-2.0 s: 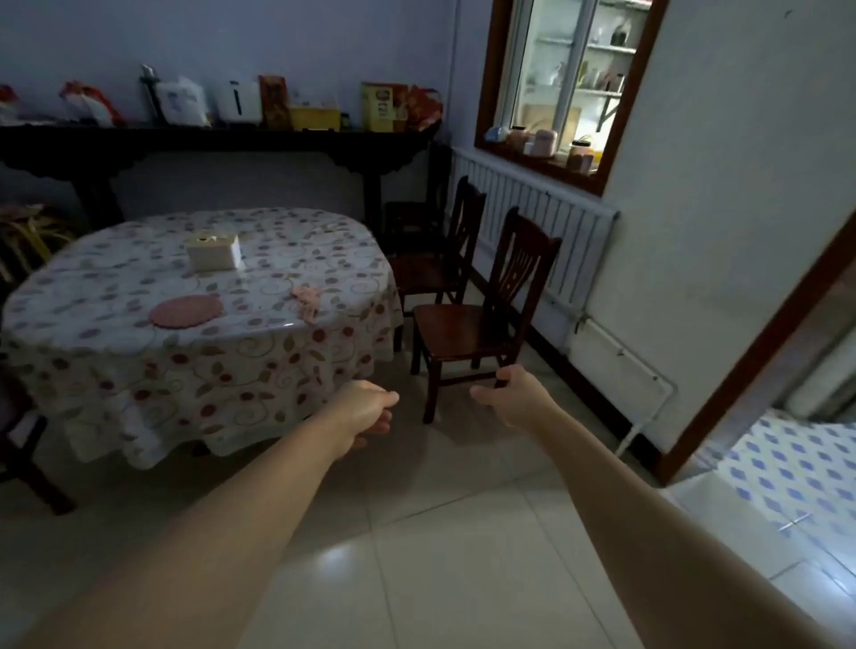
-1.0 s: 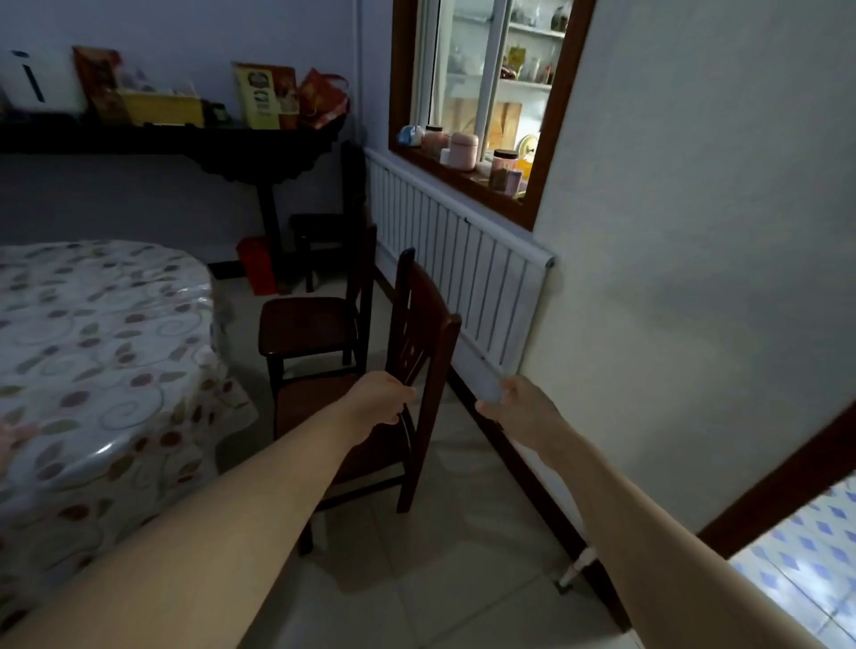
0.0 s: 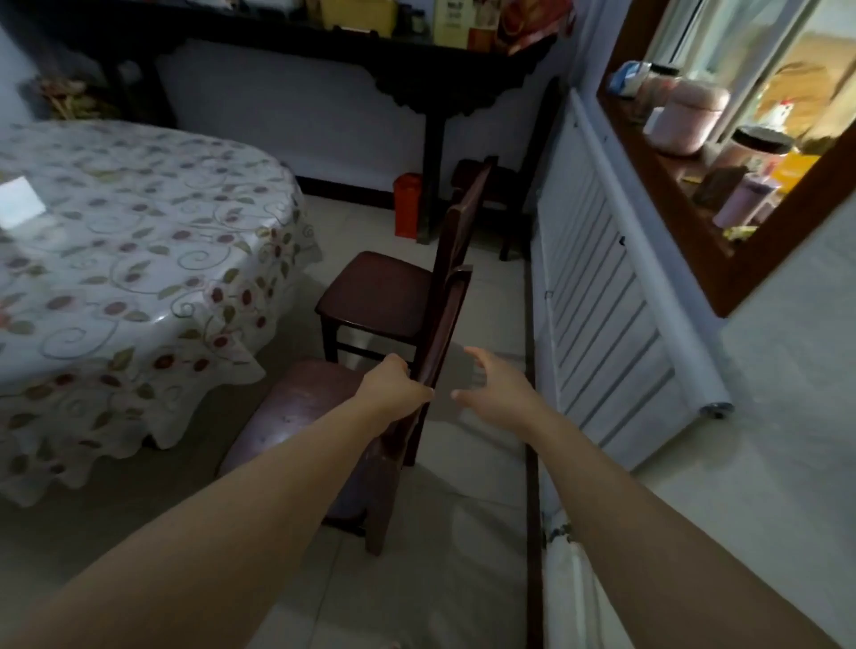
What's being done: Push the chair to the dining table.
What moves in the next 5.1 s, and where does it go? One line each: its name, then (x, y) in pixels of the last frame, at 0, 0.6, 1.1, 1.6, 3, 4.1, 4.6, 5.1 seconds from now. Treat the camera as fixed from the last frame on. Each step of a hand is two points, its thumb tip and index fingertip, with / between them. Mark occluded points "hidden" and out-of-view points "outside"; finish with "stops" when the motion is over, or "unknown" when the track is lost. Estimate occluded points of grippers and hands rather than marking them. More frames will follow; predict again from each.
dark wooden dining chair: (374, 442) (359, 443) (329, 411) (278, 385) (183, 373) (178, 339) stops
left hand: (432, 389)/(407, 370) (435, 389)/(421, 370) (325, 323)/(311, 313) (203, 285)/(183, 269) (112, 316)/(99, 302) (128, 291)/(84, 261) (251, 223)/(215, 194) (405, 182)/(383, 165)
right hand: (448, 390)/(464, 341) (436, 347)/(419, 321) (348, 295)/(319, 270) (246, 252)/(222, 228) (175, 267)/(145, 260) (179, 262)/(125, 233) (285, 217)/(256, 176) (438, 169)/(417, 149)

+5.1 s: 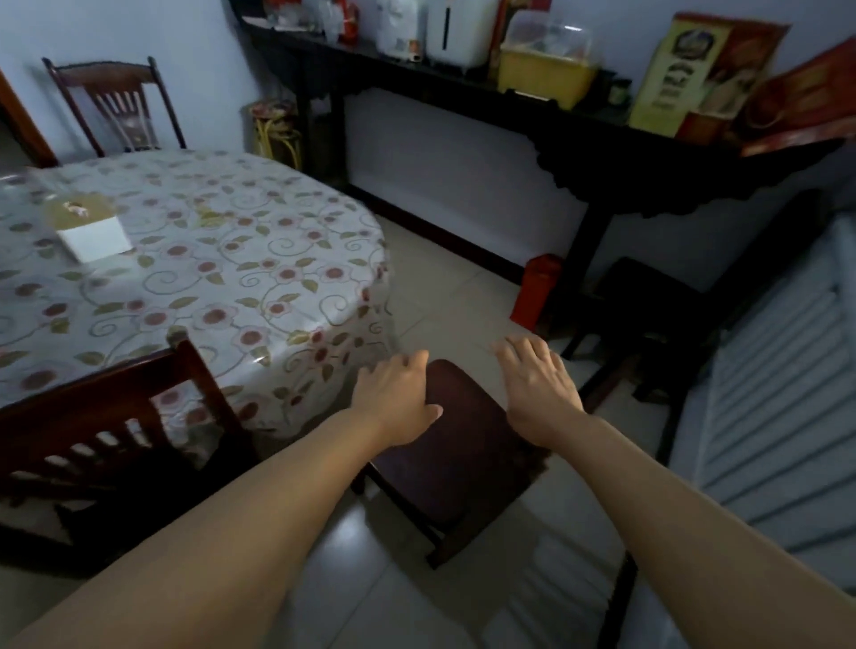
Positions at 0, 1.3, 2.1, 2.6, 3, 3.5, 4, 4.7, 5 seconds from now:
dark wooden dining chair: (475, 455) (438, 366) (371, 324) (345, 336) (351, 338) (344, 331) (343, 324) (371, 316) (371, 316)
left hand: (442, 402)/(423, 354) (416, 288)/(415, 268) (342, 260)/(326, 241) (325, 303)/(312, 279) (326, 310)/(320, 290) (323, 300)/(315, 282) (340, 282)/(306, 251) (390, 198)/(361, 173) (423, 161)/(401, 139)
right hand: (517, 388)/(493, 340) (474, 269)/(458, 234) (387, 241)/(380, 211) (369, 275)/(356, 254) (383, 282)/(369, 262) (379, 275)/(363, 253) (364, 269)/(340, 235) (412, 203)/(400, 166) (442, 169)/(432, 137)

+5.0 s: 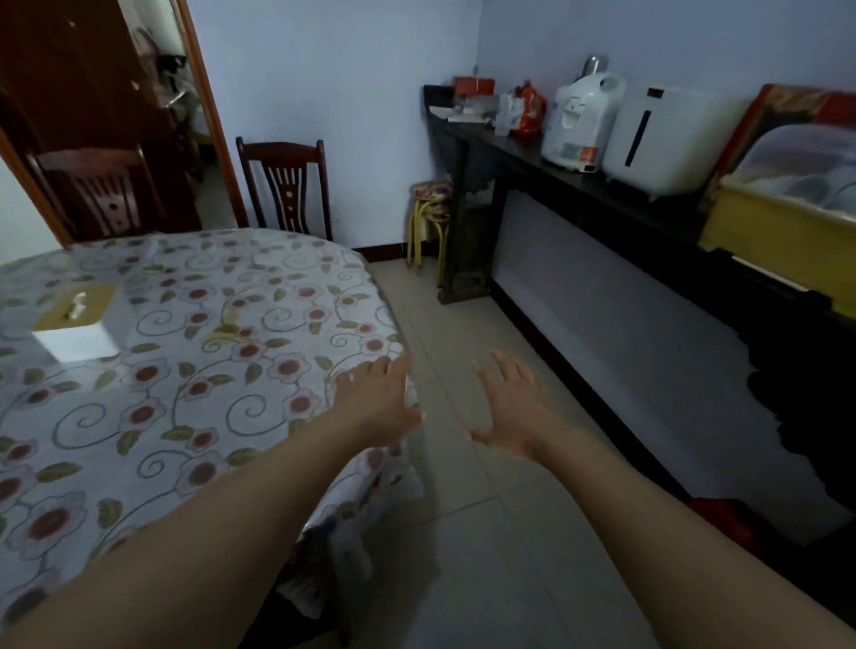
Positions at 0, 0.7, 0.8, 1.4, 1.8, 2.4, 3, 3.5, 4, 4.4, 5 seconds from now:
dark wooden dining chair: (286, 187) (286, 187) (286, 187) (286, 187) (286, 187) (286, 187) (286, 187) (299, 184) (292, 184) (281, 186) (269, 187)
left hand: (425, 405)/(408, 346) (463, 245)/(442, 216) (459, 230)/(438, 203) (430, 171)/(410, 152) (395, 153)/(376, 138) (345, 134)/(326, 124) (302, 140)/(284, 137) (300, 151)/(285, 154) (290, 152)/(278, 153) (280, 158)/(274, 156) (273, 164)/(270, 156)
right hand: (463, 428)/(474, 353) (490, 256)/(491, 214) (486, 239)/(486, 201) (449, 175)/(441, 149) (411, 158)/(402, 136) (358, 135)/(346, 118) (304, 138)/(286, 126) (286, 152)/(269, 141) (276, 152)/(262, 142) (251, 149)/(245, 146) (247, 164)/(242, 160)

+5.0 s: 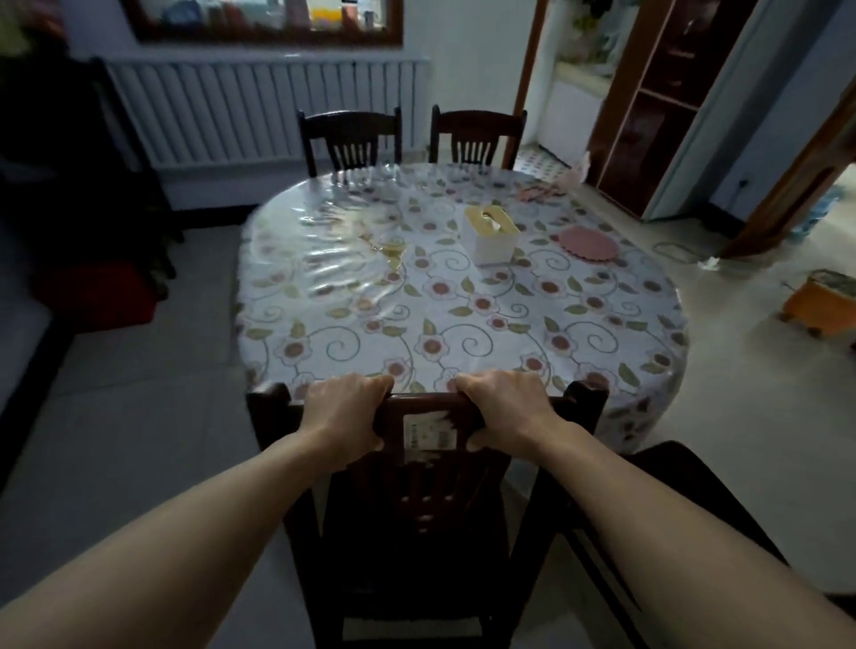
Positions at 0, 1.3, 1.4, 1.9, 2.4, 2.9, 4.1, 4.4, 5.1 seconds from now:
dark wooden dining chair: (421, 502) (414, 470) (414, 469) (523, 451) stops
dark wooden dining chair: (695, 508) (695, 508) (695, 508) (695, 508) (695, 508) (840, 628) (757, 496) (727, 446) (659, 420)
left hand: (383, 435)/(381, 404) (362, 439)/(367, 421) (361, 438)/(368, 419) (444, 469)/(442, 386) (734, 586)/(727, 477) outside outside (827, 378)/(824, 351) (757, 344)/(747, 321)
right hand: (463, 443)/(459, 393) (465, 427)/(451, 420) (466, 426)/(450, 417) (499, 480)/(510, 393) (786, 598)/(835, 509) outside outside outside (785, 336)/(766, 296)

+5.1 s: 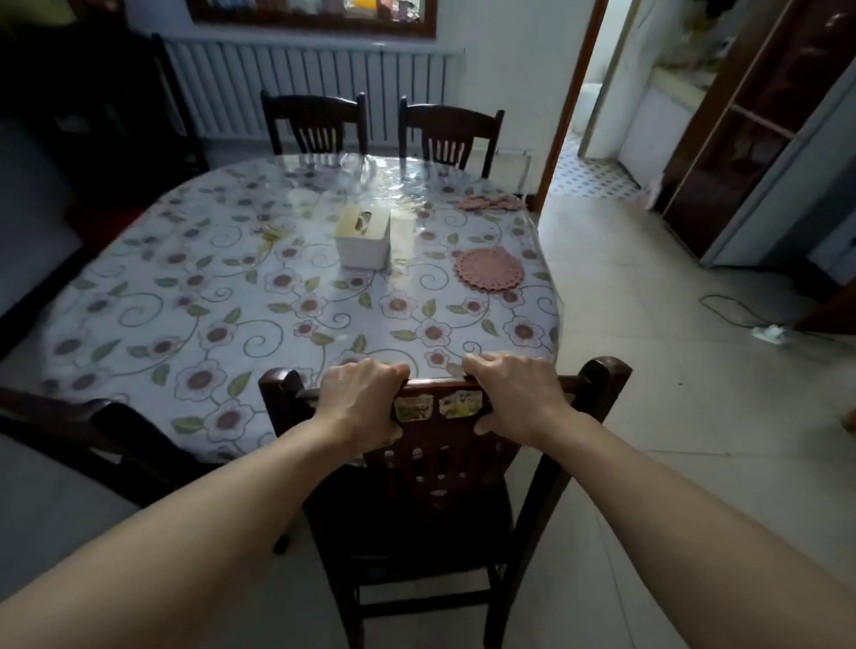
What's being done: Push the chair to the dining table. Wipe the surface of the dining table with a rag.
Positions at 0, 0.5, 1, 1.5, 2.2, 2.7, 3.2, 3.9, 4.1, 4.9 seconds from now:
dark wooden dining chair: (435, 488) (393, 477) (417, 481) (416, 471) (426, 479) (426, 479) (426, 479) hidden hidden hidden
left hand: (400, 421)/(400, 388) (330, 459)/(334, 424) (338, 461)/(350, 439) (347, 447)/(356, 426) (403, 457)/(398, 385) (544, 407)/(521, 336) (664, 334)/(637, 278) (587, 211)/(558, 183) (568, 195)/(539, 174) (494, 204)/(469, 192)
right hand: (469, 425)/(461, 364) (405, 450)/(397, 418) (438, 479)/(420, 447) (435, 445)/(421, 419) (445, 477)/(463, 392) (579, 429)/(593, 349) (693, 360)/(695, 294) (619, 209)/(604, 177) (599, 190)/(578, 166) (507, 199)/(495, 192)

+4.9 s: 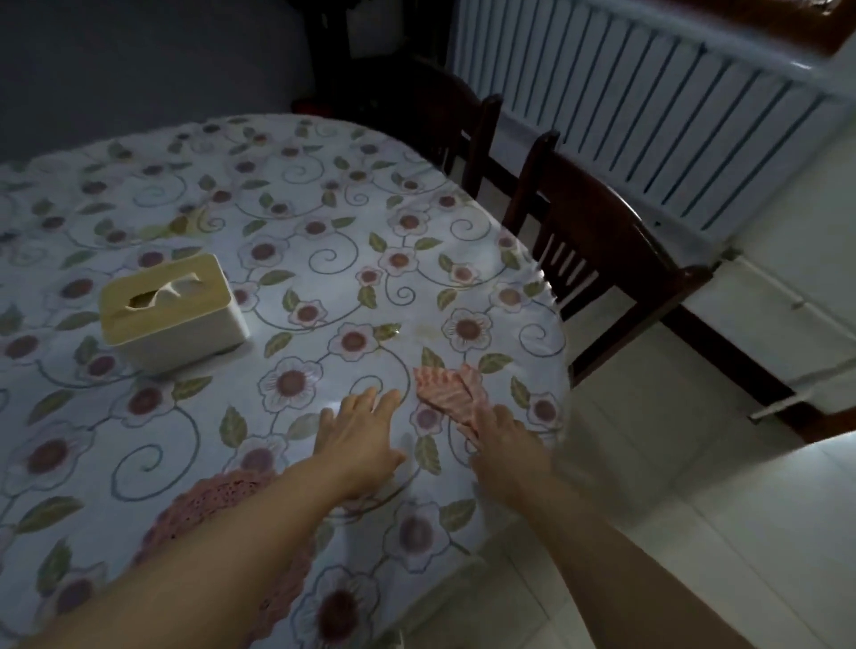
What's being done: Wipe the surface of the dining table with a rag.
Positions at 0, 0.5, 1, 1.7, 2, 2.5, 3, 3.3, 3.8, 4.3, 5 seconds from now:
pink striped rag: (452, 395) (439, 393) (408, 331) (415, 322) (379, 402) (410, 455) (472, 460) (523, 399) (483, 371) (425, 338) (404, 248)
left hand: (404, 444)/(394, 380) (420, 380)/(432, 359) (379, 335)/(354, 319) (318, 374)/(310, 347) (311, 376)/(306, 352) (338, 399)/(325, 368) (404, 424)/(394, 396) (423, 419)/(412, 395) (394, 346)/(388, 324) (360, 290)/(349, 273) (316, 266)/(307, 250)
right hand: (475, 451)/(481, 414) (447, 359)/(441, 362) (451, 292)/(444, 267) (389, 305)/(405, 286) (343, 419)/(328, 385) (386, 464)/(374, 418) (450, 463)/(444, 422) (509, 388)/(502, 360) (458, 360)/(450, 327) (403, 336)/(391, 306) (380, 236)/(384, 208)

